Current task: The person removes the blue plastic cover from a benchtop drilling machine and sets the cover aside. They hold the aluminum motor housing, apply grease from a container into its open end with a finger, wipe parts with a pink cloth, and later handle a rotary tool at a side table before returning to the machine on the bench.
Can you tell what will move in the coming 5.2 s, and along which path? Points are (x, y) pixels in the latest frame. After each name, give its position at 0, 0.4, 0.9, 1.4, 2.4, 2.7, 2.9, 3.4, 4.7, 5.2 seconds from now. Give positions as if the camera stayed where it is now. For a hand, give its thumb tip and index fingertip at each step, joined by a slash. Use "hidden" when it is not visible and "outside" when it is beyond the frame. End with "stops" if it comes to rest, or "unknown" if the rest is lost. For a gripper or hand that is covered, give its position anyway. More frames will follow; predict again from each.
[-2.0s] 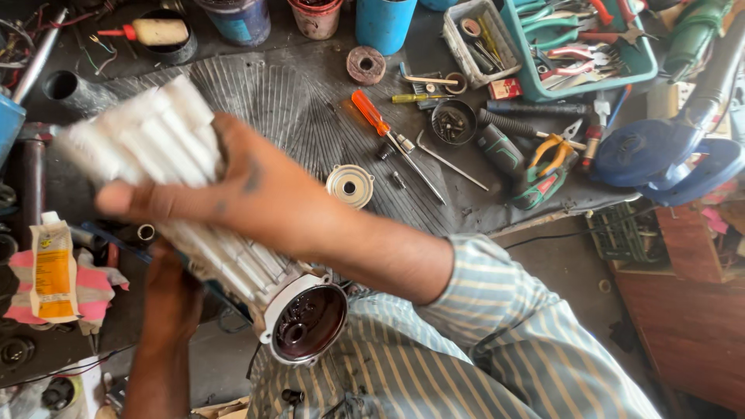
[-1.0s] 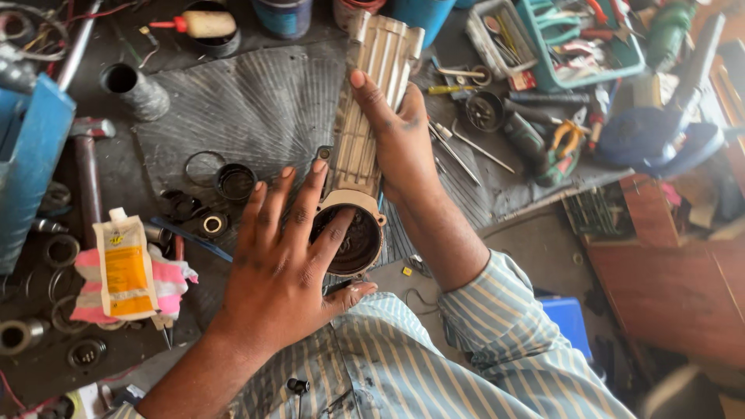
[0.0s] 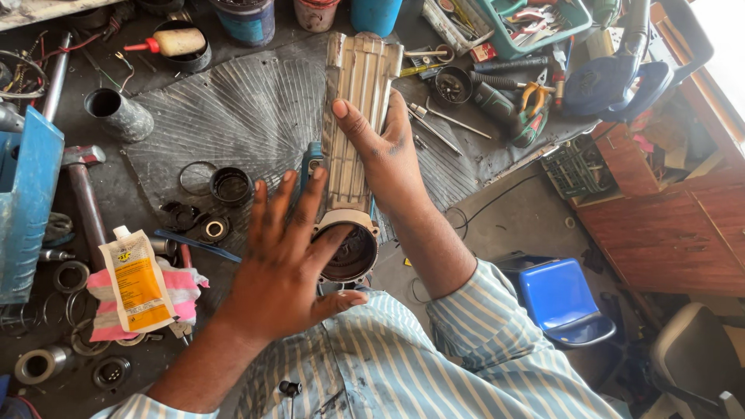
ribbed aluminum machine housing with blue motor body: (355, 161) (358, 159) (371, 161) (363, 163) (360, 158) (362, 157) (364, 157) (366, 154) (358, 155) (358, 154)
left hand: (366, 303)/(348, 222) (361, 311)/(351, 233) (396, 306)/(353, 249) (387, 315)/(355, 253) (403, 278)/(357, 231) (400, 285)/(358, 236) (402, 288)/(357, 238) (392, 293)/(357, 245) (332, 291)/(319, 255) (348, 289)/(341, 259)
right hand: (342, 105)/(355, 92) (349, 118)/(369, 90) (366, 159)/(361, 108) (361, 159)/(362, 107) (357, 151)/(356, 103) (356, 151)/(356, 101) (363, 152)/(356, 104) (364, 144)/(362, 100) (356, 146)/(354, 99) (358, 148)/(355, 101)

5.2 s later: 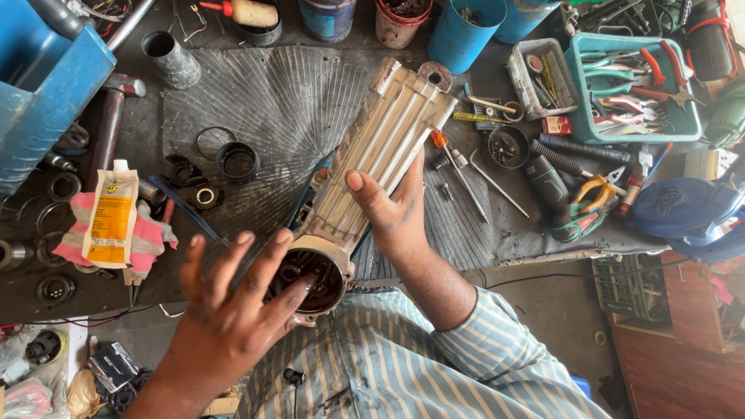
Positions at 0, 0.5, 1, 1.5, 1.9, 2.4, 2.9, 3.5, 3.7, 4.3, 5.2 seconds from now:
ribbed aluminum machine housing with blue motor body: (362, 184) (366, 192) (344, 193) (329, 197) (338, 192) (345, 188) (363, 180) (376, 172) (381, 167) (378, 233) (277, 260)
left hand: (300, 318)/(304, 284) (311, 358)/(298, 294) (290, 340)/(264, 274) (301, 330)/(246, 296) (300, 323)/(254, 286) (305, 322)/(265, 283) (343, 327)/(327, 270) (359, 324)/(335, 256) (349, 334)/(340, 262) (280, 398)/(282, 309) (251, 390)/(262, 320)
right hand: (357, 179)/(385, 129) (367, 185)/(393, 138) (335, 185)/(376, 135) (319, 198)/(367, 136) (330, 188)/(375, 130) (339, 181)/(381, 125) (364, 168)/(379, 127) (384, 157)/(389, 120) (390, 150)/(395, 114) (397, 225)/(420, 177) (249, 270)/(325, 209)

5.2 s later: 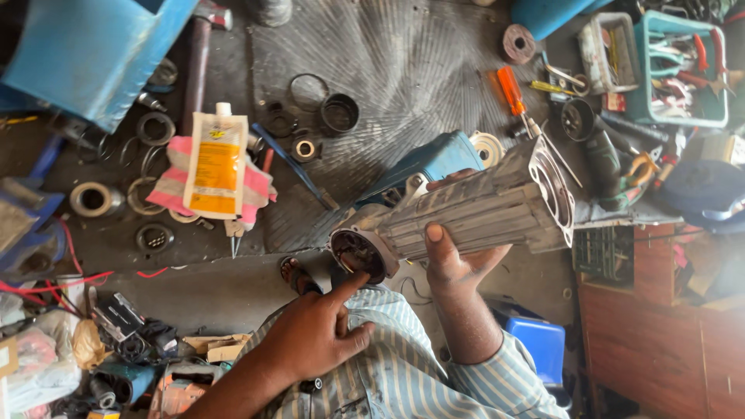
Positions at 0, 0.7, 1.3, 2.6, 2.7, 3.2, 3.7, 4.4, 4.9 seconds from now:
ribbed aluminum machine housing with blue motor body: (448, 218) (485, 217) (520, 212) (559, 186) (555, 189) (525, 205) (518, 203) (544, 188) (544, 219)
left hand: (370, 334)/(362, 272) (369, 277)/(376, 238) (400, 276)/(406, 259) (402, 259)/(392, 231) (420, 285)/(420, 243) (417, 303)/(399, 232) (386, 282)/(383, 215) (333, 154)/(393, 92) outside
right hand: (432, 226)/(490, 171) (476, 213)/(543, 201) (527, 209)/(578, 186) (602, 206)/(591, 141) (599, 210)/(586, 146) (540, 237)/(563, 160) (533, 231)/(531, 161) (577, 211)/(561, 154) (570, 259)/(590, 192)

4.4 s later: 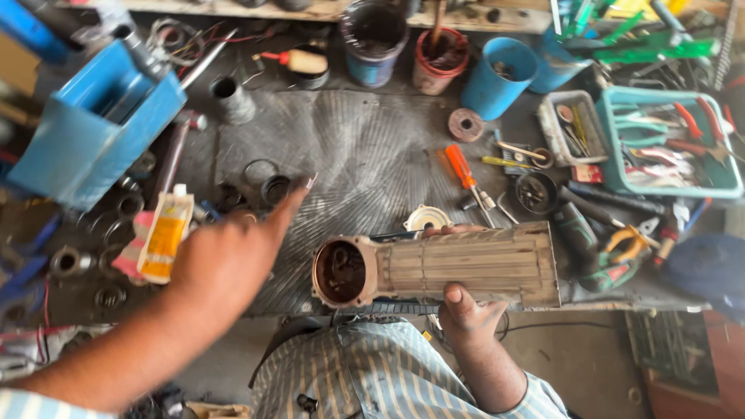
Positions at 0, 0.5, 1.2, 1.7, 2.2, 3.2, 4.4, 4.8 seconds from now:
ribbed aluminum machine housing with blue motor body: (433, 268) (449, 299) (436, 307) (456, 292) (482, 287) (481, 277) (478, 266) (474, 266)
left hand: (250, 231)/(299, 178) outside/(400, 3) (328, 0)/(370, 41) (355, 54)/(374, 35) (369, 90)/(359, 53) (383, 274)/(385, 261) (388, 323)/(367, 268) (368, 315)/(373, 290)
right hand: (452, 293)/(463, 233) (468, 347)/(509, 272) (452, 358)/(489, 280) (482, 328)/(507, 260) (527, 311)/(537, 255) (524, 298)/(527, 240) (514, 277)/(506, 227) (514, 277)/(507, 227)

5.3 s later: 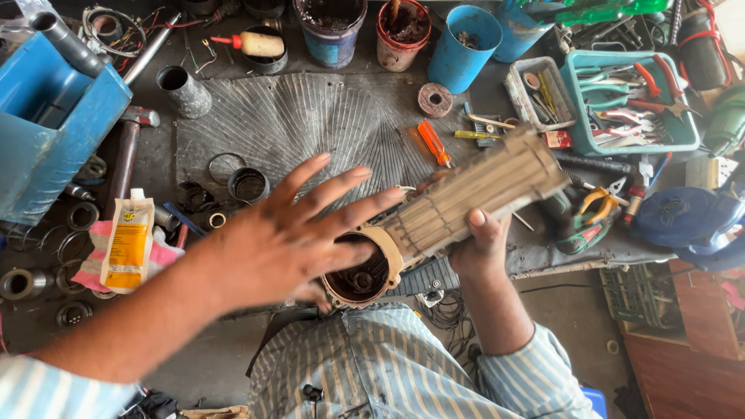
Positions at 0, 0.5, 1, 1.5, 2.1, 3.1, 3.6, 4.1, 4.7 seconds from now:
ribbed aluminum machine housing with blue motor body: (440, 221) (444, 207) (431, 226) (431, 228) (440, 232) (447, 259) (430, 269) (395, 261) (393, 246)
left hand: (321, 306)/(370, 252) (321, 242)/(383, 219) (291, 269)/(331, 243) (247, 275)/(314, 265) (279, 248)/(346, 239) (296, 333)/(332, 317) (282, 323)/(324, 303) (260, 301)/(295, 268) (260, 283)/(300, 236)
right hand: (475, 218)/(455, 172) (478, 198)/(464, 159) (462, 228)/(448, 178) (459, 231)/(443, 182) (476, 232)/(459, 179) (473, 282)/(495, 221) (450, 296)/(481, 227) (402, 286)/(451, 219) (399, 264)/(433, 208)

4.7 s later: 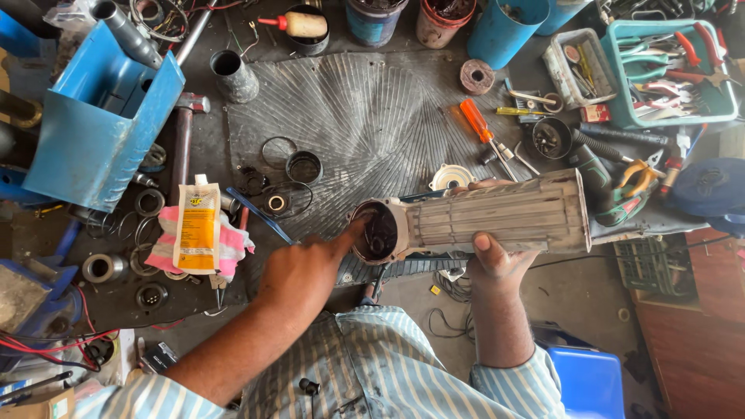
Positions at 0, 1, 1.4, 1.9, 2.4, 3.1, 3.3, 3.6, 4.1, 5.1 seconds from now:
ribbed aluminum machine housing with blue motor body: (466, 221) (518, 247) (500, 244) (491, 249) (501, 241) (500, 243) (508, 243) (522, 232) (514, 209) (473, 228)
left hand: (320, 261)/(357, 216) outside outside outside outside (341, 48)/(359, 26) (351, 102)/(369, 81) (399, 211)/(396, 138) (403, 252)/(352, 173) (481, 280)/(422, 186)
right hand: (480, 238)/(500, 185) (568, 266)/(574, 213) (544, 271)/(552, 212) (526, 280)/(539, 209) (542, 266)/(545, 203) (542, 266)/(546, 204) (546, 260)/(549, 201) (574, 244)/(566, 187) (569, 214)/(524, 172) (563, 218)/(515, 201)

